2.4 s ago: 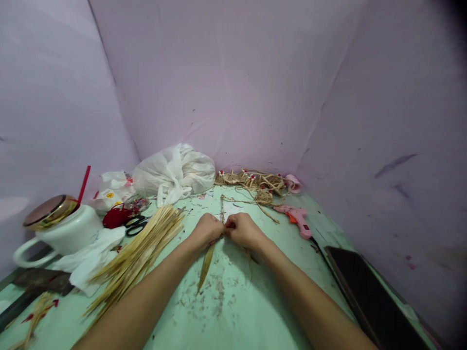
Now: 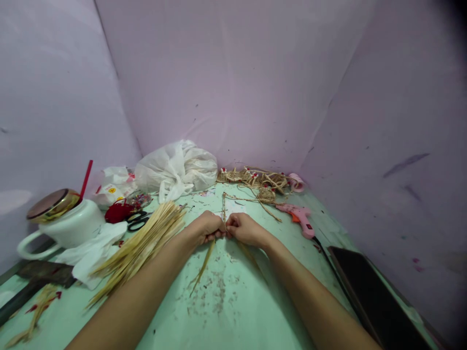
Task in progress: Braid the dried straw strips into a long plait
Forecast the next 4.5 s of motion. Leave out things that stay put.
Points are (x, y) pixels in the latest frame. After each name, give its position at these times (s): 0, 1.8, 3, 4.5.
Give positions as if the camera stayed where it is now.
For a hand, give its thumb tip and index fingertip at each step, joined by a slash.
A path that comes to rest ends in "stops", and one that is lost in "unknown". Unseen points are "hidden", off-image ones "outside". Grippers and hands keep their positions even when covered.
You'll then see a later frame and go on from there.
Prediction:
right hand: (228, 232)/(227, 232) (227, 234)/(224, 232) (228, 243)/(228, 241) (228, 238)/(226, 234)

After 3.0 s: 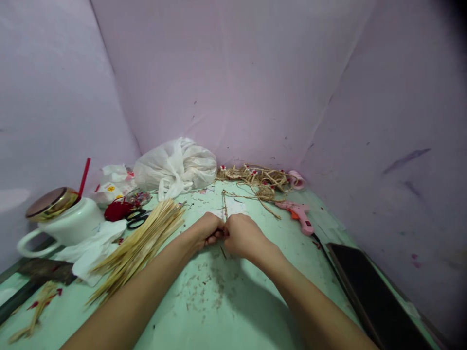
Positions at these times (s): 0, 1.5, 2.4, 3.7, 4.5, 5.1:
left hand: (226, 231)/(223, 233) (225, 245)/(226, 241) (222, 234)/(219, 235) unknown
right hand: (227, 240)/(227, 239) (227, 235)/(225, 232) (228, 238)/(228, 241) (226, 237)/(227, 232) (229, 238)/(225, 238) (221, 227)/(224, 232)

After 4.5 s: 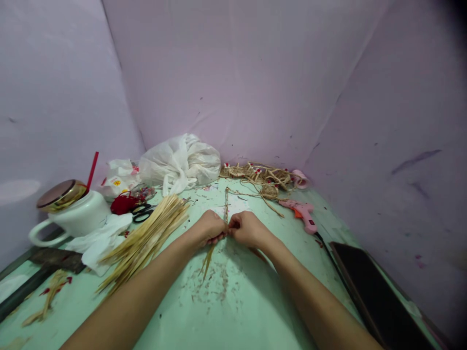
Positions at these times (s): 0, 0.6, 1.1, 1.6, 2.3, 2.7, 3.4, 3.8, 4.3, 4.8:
dried straw strip: hidden hidden hidden hidden hidden (162, 236) (182, 252) (190, 253) (191, 260) (194, 263)
right hand: (233, 234)/(229, 234) (226, 223)/(229, 228) (228, 230)/(229, 232) (229, 233)/(228, 230) (226, 231)/(227, 235) (225, 233)/(228, 237) (225, 231)/(228, 236) (226, 230)/(229, 234) (229, 233)/(228, 229) (229, 236)/(228, 233)

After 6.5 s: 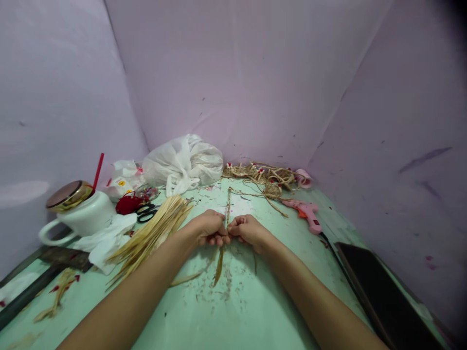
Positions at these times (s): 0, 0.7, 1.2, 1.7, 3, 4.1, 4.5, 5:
dried straw strip: (196, 276) (244, 288) (270, 281) (268, 284) (265, 288) (267, 292) (271, 287) (271, 273)
left hand: (227, 236)/(229, 225) (233, 233)/(229, 219) (230, 231)/(229, 233) (230, 232)/(227, 232) (229, 235)/(226, 236) (229, 233)/(227, 240) (230, 236)/(230, 239) (230, 237)/(226, 239)
right hand: (230, 232)/(230, 231) (233, 231)/(233, 229) (231, 230)/(234, 232) (234, 233)/(234, 229) (228, 232)/(229, 235) (232, 234)/(234, 236) (232, 235)/(233, 237) (235, 242)/(236, 245)

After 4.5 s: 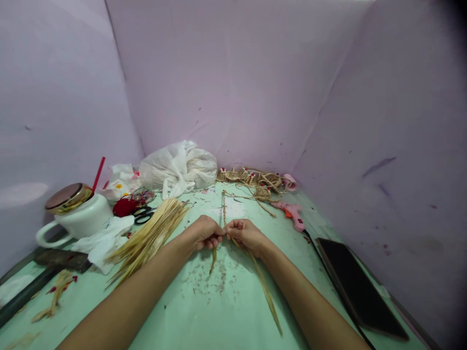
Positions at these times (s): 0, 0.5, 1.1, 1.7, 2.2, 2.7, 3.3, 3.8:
dried straw strip: (261, 278) (261, 265) (208, 287) (210, 288) (196, 290) (200, 290) stops
left hand: (225, 234)/(224, 237) (225, 235)/(221, 236) (223, 235)/(217, 235) (220, 240)/(219, 244) (223, 242)/(221, 247) (221, 241)/(221, 243) stops
right hand: (226, 233)/(227, 235) (230, 240)/(230, 242) (229, 236)/(229, 240) (228, 239)/(227, 239) (227, 240)/(226, 238) (226, 241)/(225, 239) (221, 242)/(225, 248) (224, 236)/(226, 241)

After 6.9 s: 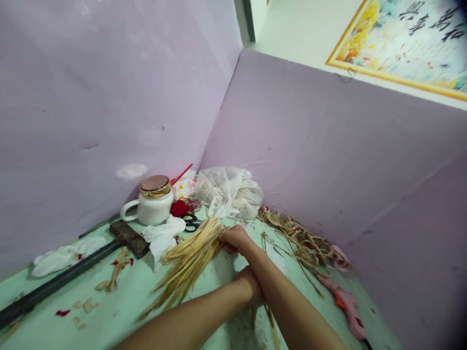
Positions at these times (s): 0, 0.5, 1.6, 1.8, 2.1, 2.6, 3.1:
braided straw plait: hidden (268, 271) (278, 273) (277, 273) (275, 273) (278, 271) (279, 271)
dried straw strip: hidden (277, 338) outside outside outside outside outside
dried straw strip: (201, 261) (313, 285) outside outside outside outside outside
right hand: (219, 239)/(222, 239) (277, 229)/(277, 230) (281, 296)/(282, 304) (279, 299)/(281, 303) (276, 301)/(279, 308) (275, 289)/(280, 294) (274, 287)/(286, 298)

